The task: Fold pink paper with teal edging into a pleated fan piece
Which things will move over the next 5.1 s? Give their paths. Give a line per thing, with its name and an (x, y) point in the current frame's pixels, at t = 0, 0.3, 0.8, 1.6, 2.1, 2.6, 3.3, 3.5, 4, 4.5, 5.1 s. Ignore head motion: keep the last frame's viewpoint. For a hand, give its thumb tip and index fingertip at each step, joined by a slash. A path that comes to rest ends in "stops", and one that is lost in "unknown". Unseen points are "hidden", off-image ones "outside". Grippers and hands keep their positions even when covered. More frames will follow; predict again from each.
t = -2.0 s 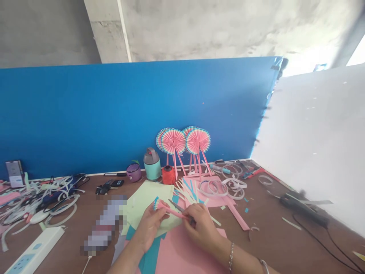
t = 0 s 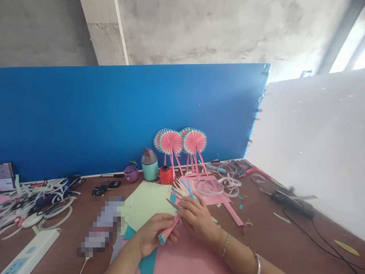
pleated pink paper with teal edging: (169, 229) (170, 231) (174, 211) (162, 192) (156, 194) (154, 198) (152, 201) stops
pink paper sheet: (203, 191) (203, 191) (203, 191) (203, 191) (203, 191) (201, 192) (194, 199) (194, 199) (191, 202) (185, 201) (170, 224)
bunch of green and teal paper strips: (185, 190) (185, 190) (185, 190) (185, 190) (188, 188) (193, 185) (192, 190) (192, 190) (192, 190) (199, 184) (202, 185)
left hand: (176, 221)/(177, 224) (177, 222)/(174, 227) (172, 215)/(173, 213) (156, 200)/(154, 195) (149, 202)/(150, 197) (145, 203)/(147, 196) (173, 211)/(177, 209) (177, 216)/(179, 207) (179, 221)/(183, 217) (164, 203)/(166, 212) (155, 202)/(154, 192)
right hand: (185, 213)/(177, 215) (182, 215)/(178, 219) (192, 197)/(187, 200) (188, 214)/(183, 211) (188, 207)/(183, 195) (198, 199)/(187, 187) (191, 221)/(181, 224) (193, 219)/(181, 212) (187, 212)/(180, 208) (195, 196)/(193, 194) (198, 194)/(193, 192)

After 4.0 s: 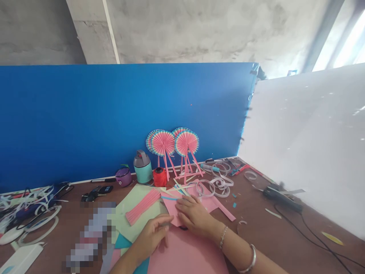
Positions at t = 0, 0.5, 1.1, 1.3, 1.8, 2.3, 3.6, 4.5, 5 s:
pink paper sheet: (185, 204) (178, 204) (163, 229) (167, 242) (172, 248) (173, 247) (179, 249) stops
black-handled scissors: (168, 216) (168, 216) (168, 216) (168, 216) (176, 212) (178, 213) (182, 206) stops
thin white tape roll: hidden hidden hidden hidden hidden hidden (219, 186) (186, 197) (181, 205)
bunch of green and teal paper strips: (185, 190) (192, 184) (195, 186) stops
left hand: (172, 225)/(177, 220) (156, 207)/(159, 216) (147, 206)/(146, 195) (151, 217)/(154, 205) (152, 225)/(160, 217) (152, 228)/(154, 232) (152, 223)/(151, 228) (167, 222)/(169, 202) (170, 226)/(171, 205)
right hand: (181, 214)/(174, 210) (189, 197)/(187, 195) (192, 194)/(187, 193) (192, 197)/(185, 195) (186, 211)/(179, 213) (189, 206)/(184, 208) (209, 192)/(200, 186) (182, 206)/(183, 208) (175, 218)/(178, 218)

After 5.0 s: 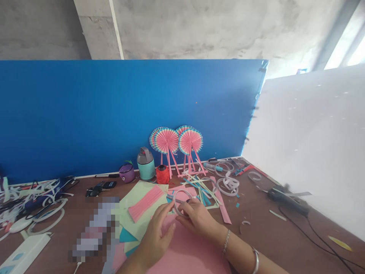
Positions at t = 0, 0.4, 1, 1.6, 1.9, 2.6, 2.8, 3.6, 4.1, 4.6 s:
thin white tape roll: (184, 202) (180, 204) (198, 200) (201, 200) (202, 202) (201, 201) (202, 199) (204, 189) (222, 182) (227, 185)
white tape strip: hidden hidden (169, 199) (175, 202) (178, 206) (178, 206) (177, 203) (176, 197) (164, 200) (169, 203)
left hand: (172, 223)/(174, 203) (167, 214)/(168, 220) (151, 199)/(150, 202) (152, 201)/(144, 197) (154, 206)/(151, 203) (154, 205)/(152, 202) (153, 203)/(150, 200) (151, 201)/(147, 198) (141, 205)/(137, 208) (147, 213)/(148, 213)
right hand: (178, 215)/(180, 216) (176, 218)/(182, 222) (194, 195)/(192, 201) (204, 201)/(205, 208) (210, 207)/(213, 213) (211, 207)/(211, 213) (207, 203)/(206, 209) (206, 193)/(205, 201) (219, 178)/(213, 178) (197, 201)/(187, 189)

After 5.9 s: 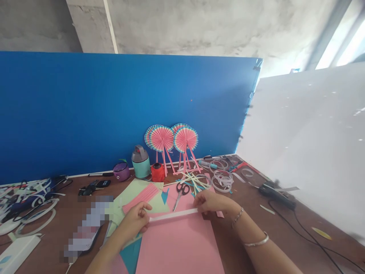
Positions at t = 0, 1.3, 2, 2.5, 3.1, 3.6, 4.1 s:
left hand: (151, 218)/(151, 211) (144, 213)/(147, 205) (142, 217)/(148, 208) stops

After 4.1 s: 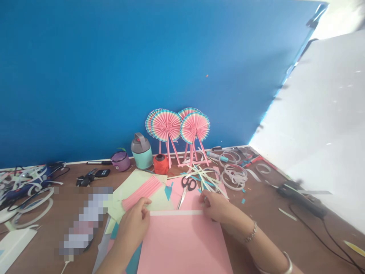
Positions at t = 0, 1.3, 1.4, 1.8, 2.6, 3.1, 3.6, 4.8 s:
pink paper sheet: (181, 244) (181, 244) (181, 244) (181, 244) (181, 244) (181, 244) (181, 244) (184, 236)
white tape strip: (177, 213) (177, 212) (176, 212) (177, 213) (178, 212) (178, 213) (176, 214) (178, 199)
left hand: (143, 213)/(150, 205) (144, 213)/(150, 204) (144, 213)/(150, 204) (144, 213)/(151, 204) (145, 213)/(150, 210) (152, 216)/(151, 213) (159, 217)/(161, 209) (154, 204)/(153, 213)
right hand: (211, 214)/(202, 204) (210, 212)/(202, 204) (210, 212)/(202, 204) (210, 211)/(202, 203) (212, 210)/(212, 205) (205, 205)/(200, 206) (198, 213)/(193, 214) (202, 194)/(204, 200)

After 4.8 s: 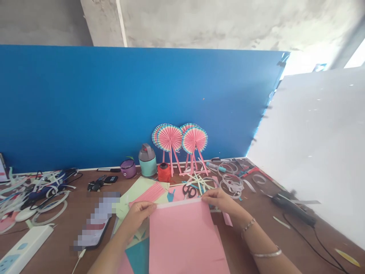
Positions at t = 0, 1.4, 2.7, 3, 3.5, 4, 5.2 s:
pink paper sheet: (184, 238) (200, 240) (201, 241) (201, 241) (192, 230) (183, 247) (185, 250)
white tape strip: (179, 202) (202, 206) (201, 205) (201, 205) (208, 185) (248, 175) (250, 184)
left hand: (159, 205)/(158, 214) (175, 217)/(175, 224) (175, 220)/(178, 228) (176, 220)/(178, 228) (161, 208)/(159, 216) (153, 223)/(151, 222) (153, 234)/(152, 230)
right hand: (201, 198)/(203, 205) (180, 215)/(174, 217) (182, 219)/(176, 222) (183, 219)/(176, 220) (220, 180)/(219, 180) (255, 176)/(253, 177) (213, 189)/(210, 190)

